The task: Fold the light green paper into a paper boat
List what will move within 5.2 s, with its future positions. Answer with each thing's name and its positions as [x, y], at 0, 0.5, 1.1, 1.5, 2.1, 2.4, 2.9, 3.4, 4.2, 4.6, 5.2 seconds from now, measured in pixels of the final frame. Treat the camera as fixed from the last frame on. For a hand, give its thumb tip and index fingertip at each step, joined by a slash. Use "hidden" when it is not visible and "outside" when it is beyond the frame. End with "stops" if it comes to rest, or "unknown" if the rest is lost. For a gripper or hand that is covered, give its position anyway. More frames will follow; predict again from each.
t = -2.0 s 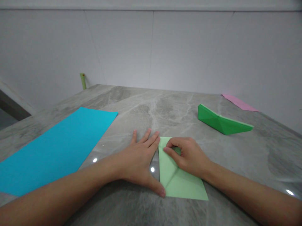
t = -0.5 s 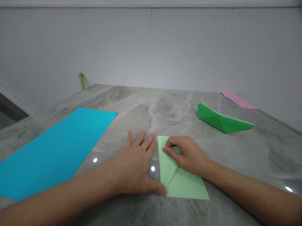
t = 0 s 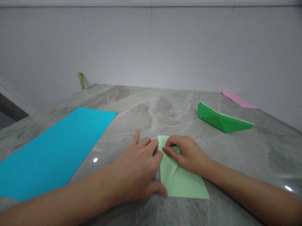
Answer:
light green paper: [179, 168] [179, 168] [168, 148] [166, 147] stops
left hand: [167, 196]/[163, 158] [169, 195]/[161, 164] [166, 180]/[157, 154] [154, 152]/[154, 153] [154, 155]/[150, 154] [153, 157]/[151, 153] [154, 158]/[153, 148] [155, 159]/[156, 136] [155, 159]/[153, 141] stops
right hand: [165, 148]/[167, 152] [165, 149]/[167, 152] [169, 143]/[165, 138] [165, 159]/[158, 160] [163, 161]/[158, 164] [163, 161]/[157, 164] [163, 159]/[158, 159] stops

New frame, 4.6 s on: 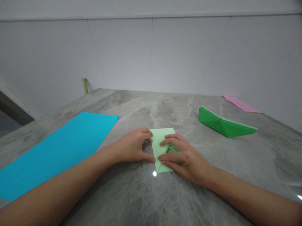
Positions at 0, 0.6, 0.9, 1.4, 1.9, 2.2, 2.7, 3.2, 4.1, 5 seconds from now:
left hand: [157, 162]/[154, 145] [157, 163]/[155, 144] [157, 163]/[156, 140] [157, 163]/[155, 146] [157, 163]/[155, 146] [156, 163]/[156, 146] [159, 168]/[158, 147] [160, 170]/[157, 144] [161, 171]/[156, 144] [162, 164]/[155, 146]
right hand: [164, 162]/[159, 162] [164, 162]/[159, 162] [164, 162]/[159, 162] [164, 162]/[158, 162] [163, 161]/[158, 161] [163, 162]/[158, 162] [163, 161]/[159, 161] [167, 165]/[160, 166] [166, 168]/[167, 174] [174, 139]/[178, 145]

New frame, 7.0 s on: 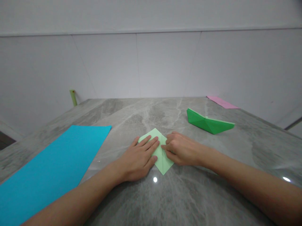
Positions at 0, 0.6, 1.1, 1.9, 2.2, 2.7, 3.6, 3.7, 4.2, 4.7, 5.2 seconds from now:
light green paper: [160, 151] [160, 150] [158, 150] [157, 149] [151, 135] [157, 150] [151, 161] [150, 160] [148, 164] [155, 177] [160, 177]
left hand: [158, 158]/[161, 142] [156, 155]/[160, 142] [150, 161]/[151, 139] [154, 182]/[158, 143] [144, 139]/[149, 141] [147, 135]/[151, 142] [146, 135]/[153, 137] [146, 135]/[153, 136] [146, 136]/[151, 139] [155, 144]/[162, 141] [162, 165]/[164, 140]
right hand: [166, 151]/[171, 156] [171, 184]/[175, 191] [163, 143]/[163, 140] [165, 142]/[160, 136] [173, 115]/[167, 130] [158, 143]/[157, 147] [159, 162]/[144, 141] [162, 161]/[145, 141] [157, 173]/[138, 153] [156, 158]/[148, 136] [157, 155]/[151, 134]

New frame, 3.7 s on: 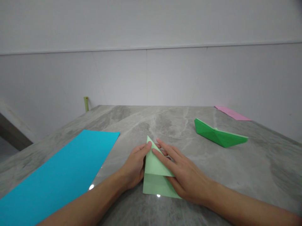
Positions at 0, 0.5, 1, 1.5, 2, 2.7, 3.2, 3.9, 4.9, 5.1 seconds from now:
light green paper: [159, 171] [157, 175] [165, 189] [170, 190] [175, 177] [173, 186] [175, 187] [174, 189] stops
left hand: [155, 144]/[162, 146] [155, 145]/[160, 149] [164, 154]/[171, 152] [172, 178]/[173, 150] [172, 165]/[173, 174] [162, 162]/[161, 162] [169, 198]/[159, 153] [171, 200]/[161, 154] unknown
right hand: [171, 173]/[154, 151] [166, 186]/[148, 163] [166, 169]/[158, 145] [167, 166]/[160, 144] [176, 146]/[167, 147] [167, 156]/[159, 144] [166, 164]/[161, 151] [167, 171]/[159, 156] [165, 175]/[158, 157] [165, 175]/[157, 157]

